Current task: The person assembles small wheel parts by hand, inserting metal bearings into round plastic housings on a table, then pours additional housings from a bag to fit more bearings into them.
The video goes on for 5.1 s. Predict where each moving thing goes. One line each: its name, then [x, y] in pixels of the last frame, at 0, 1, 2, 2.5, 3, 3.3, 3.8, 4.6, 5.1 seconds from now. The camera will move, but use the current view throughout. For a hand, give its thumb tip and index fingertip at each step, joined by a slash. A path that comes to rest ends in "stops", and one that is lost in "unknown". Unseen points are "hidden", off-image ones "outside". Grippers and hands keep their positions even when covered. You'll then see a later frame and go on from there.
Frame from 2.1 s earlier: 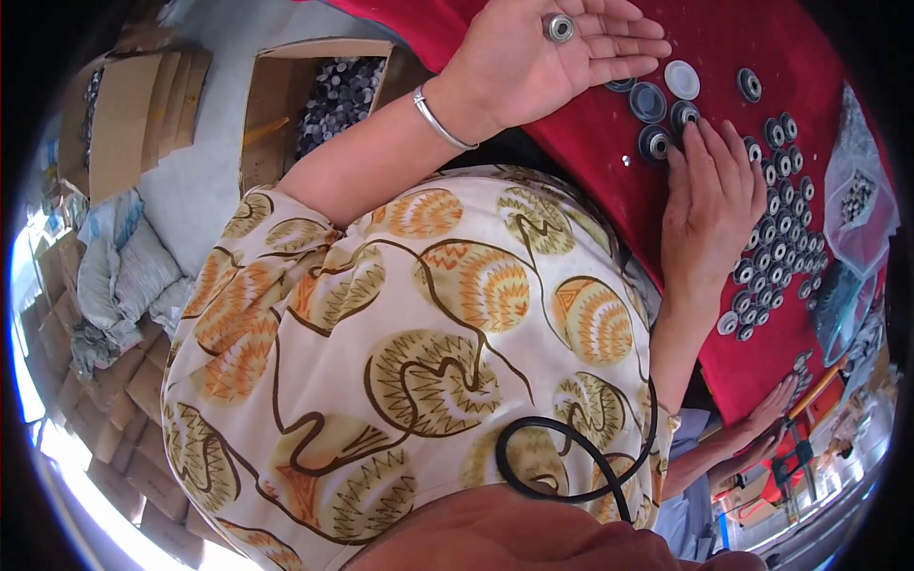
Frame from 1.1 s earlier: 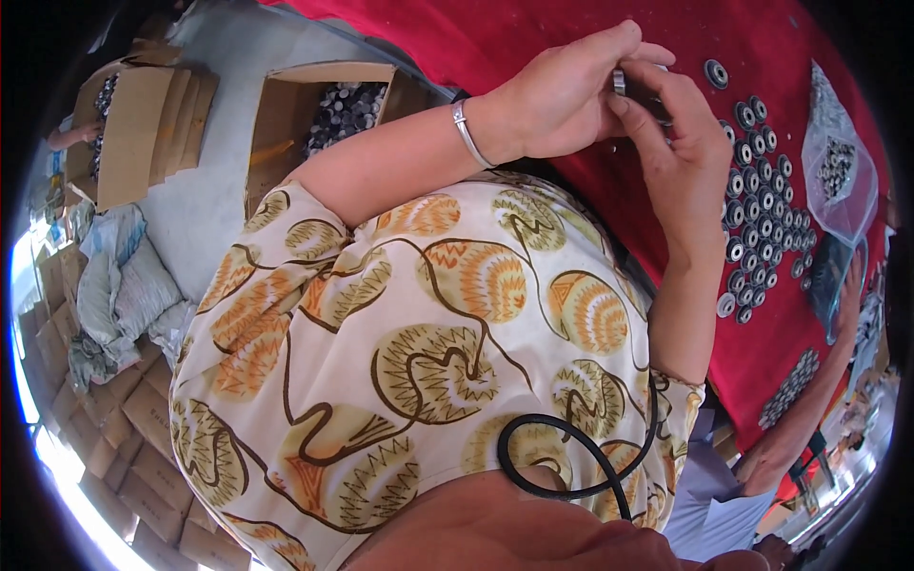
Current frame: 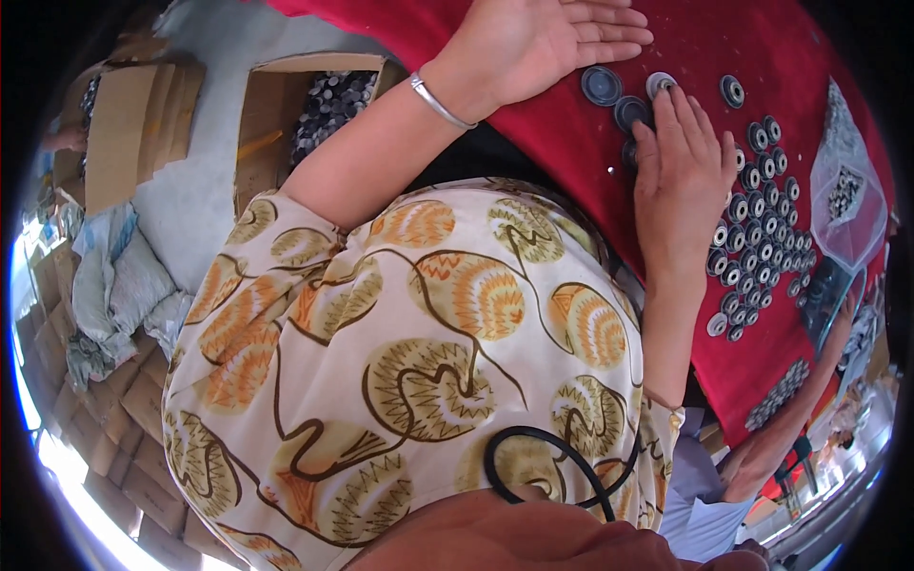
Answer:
small metal bearing: [663, 87] hidden [702, 124] stops
small metal bearing: hidden hidden hidden hidden [726, 147] [701, 129] [650, 100] [631, 109] [634, 113]
white plastic wheel housing: [660, 86] [656, 83] [708, 129] stops
right hand: [640, 125]/[660, 91] [628, 105]/[657, 80] [810, 158]/[823, 156] [806, 157]/[804, 150] [732, 163]/[746, 148] [631, 119]/[650, 92] [641, 96]/[645, 69] [657, 117]/[651, 97] [655, 149]/[637, 109]

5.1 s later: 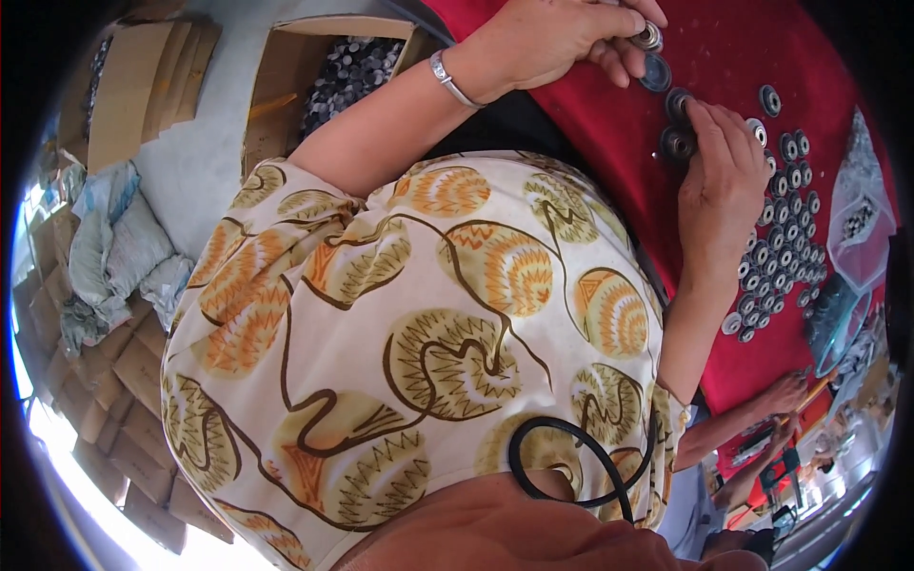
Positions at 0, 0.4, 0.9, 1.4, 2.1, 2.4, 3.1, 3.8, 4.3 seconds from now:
small metal bearing: [685, 107] [687, 104] hidden hidden hidden hidden hidden [814, 227] [814, 227]
small metal bearing: [648, 36] [656, 43] [666, 78] [688, 73] [650, 67] [647, 62] [633, 60] [633, 20] [633, 20]
dark gray wheel housing: [654, 73] [654, 73] [654, 73] [654, 73] [654, 73] [654, 73] [635, 67] [633, 20] [633, 20]
left hand: [636, 15]/[655, 18] [640, 18]/[660, 22] [650, 23]/[673, 46] outside outside outside outside [591, 18]/[615, 7] outside
right hand: [703, 144]/[691, 102] [706, 142]/[693, 98] [667, 92]/[675, 58] [686, 80]/[690, 57] [672, 93]/[677, 81] [665, 85]/[671, 76] [657, 74]/[669, 62] [763, 259]/[788, 260] [736, 309]/[749, 315]

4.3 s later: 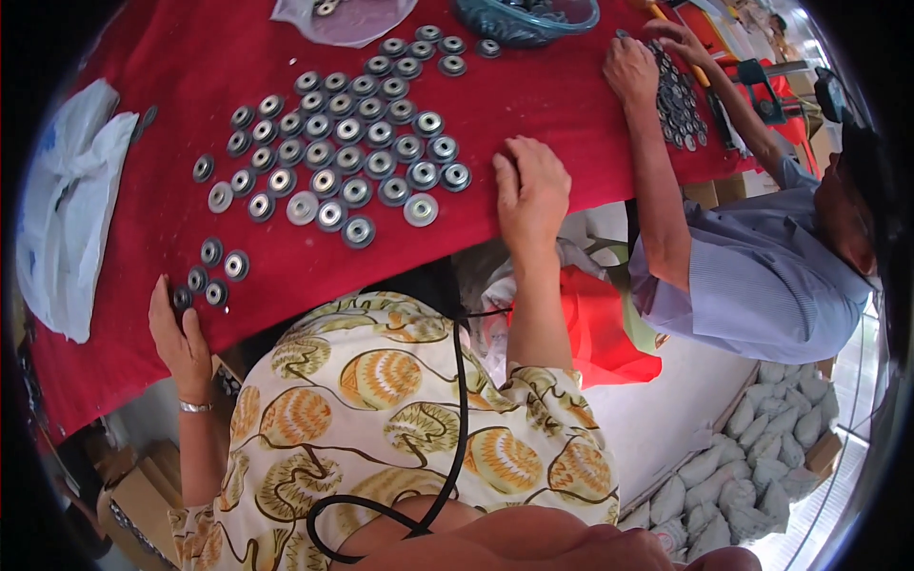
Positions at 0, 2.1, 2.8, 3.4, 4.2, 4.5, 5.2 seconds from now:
bunch of assembled gray wheels: [347, 136] [347, 136] [347, 136] [385, 93] [366, 94] [383, 86] [434, 73]
left hand: [183, 307]/[162, 276] [164, 295]/[145, 261] [284, 212]/[254, 149] [372, 158]/[348, 95] [297, 83]/[283, 54] [352, 87]/[338, 45] [367, 62]/[356, 24]
right hand: [499, 159]/[512, 141] [511, 149]/[526, 128] [435, 160]/[453, 104] [464, 127]/[471, 85] [347, 214]/[328, 169] [363, 193]/[340, 161] [460, 145]/[452, 115]

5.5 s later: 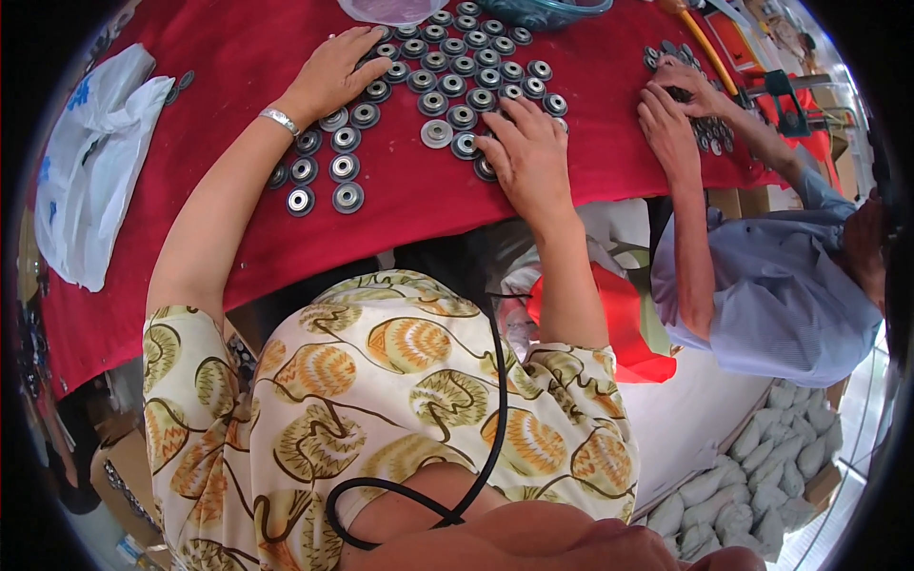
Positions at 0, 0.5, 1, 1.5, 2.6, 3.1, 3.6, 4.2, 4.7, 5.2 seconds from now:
bunch of assembled gray wheels: [436, 83] [417, 95] stops
left hand: [384, 61]/[379, 26] [264, 96]/[269, 66] [253, 101]/[250, 76] [257, 93]/[253, 73] [271, 91]/[262, 72] stops
right hand: [481, 139]/[490, 114] [469, 145]/[487, 115] [498, 138]/[513, 114] [502, 130]/[515, 110] [514, 126]/[524, 113] [518, 130]/[526, 117] stops

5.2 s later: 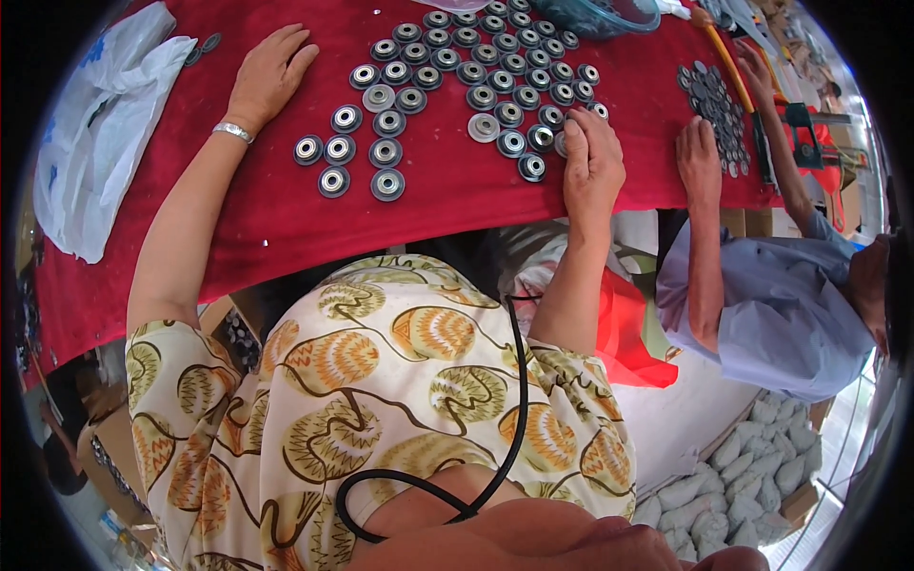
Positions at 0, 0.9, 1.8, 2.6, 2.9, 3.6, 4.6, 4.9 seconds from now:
bunch of assembled gray wheels: [473, 74] [473, 74] [473, 74] [478, 64] [500, 75] [435, 57] [490, 78] [438, 70]
right hand: [569, 123]/[574, 114] [558, 122]/[569, 112] [551, 130]/[568, 105] [552, 117]/[558, 92] [572, 111]/[586, 90] [544, 119]/[561, 96] [534, 130]/[533, 101] [485, 136]/[498, 95]

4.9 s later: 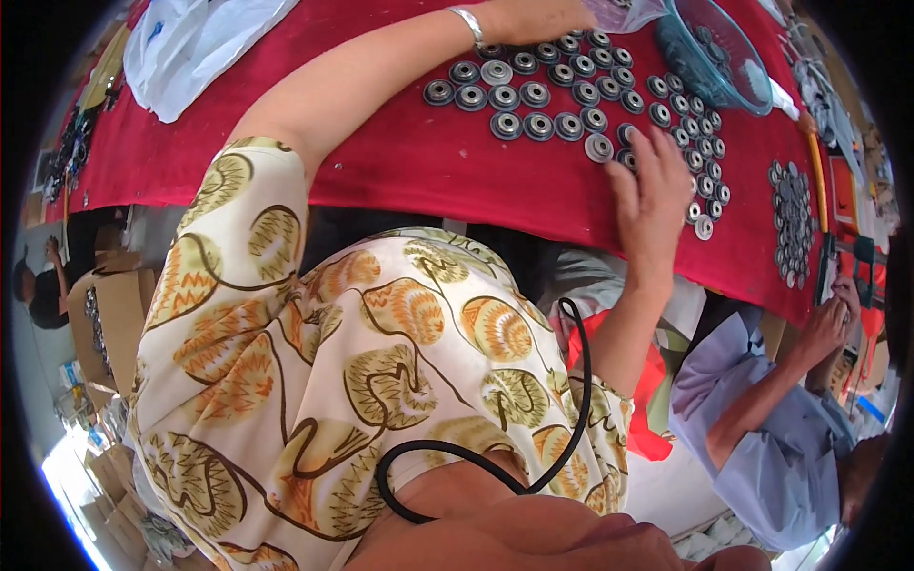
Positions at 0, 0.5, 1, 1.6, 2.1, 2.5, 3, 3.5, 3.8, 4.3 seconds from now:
bunch of assembled gray wheels: [600, 93] [596, 101] [631, 112] stops
thin dark gray disc: outside outside outside outside outside outside outside outside [471, 5] [608, 85]
left hand: [598, 36]/[607, 37] [566, 19]/[577, 18] [609, 70]/[613, 60] [545, 42]/[565, 35] [616, 82]/[621, 75] [406, 20]/[421, 19] [368, 39]/[367, 28] outside outside [602, 93]/[630, 74]
right hand: [615, 169]/[640, 139] [636, 174]/[648, 150] [474, 143]/[470, 113] [510, 171]/[513, 137] [499, 177]/[502, 152] [547, 163]/[547, 141] [506, 141]/[507, 115] [515, 151]/[513, 124] [512, 149]/[510, 125] [645, 103]/[615, 76]

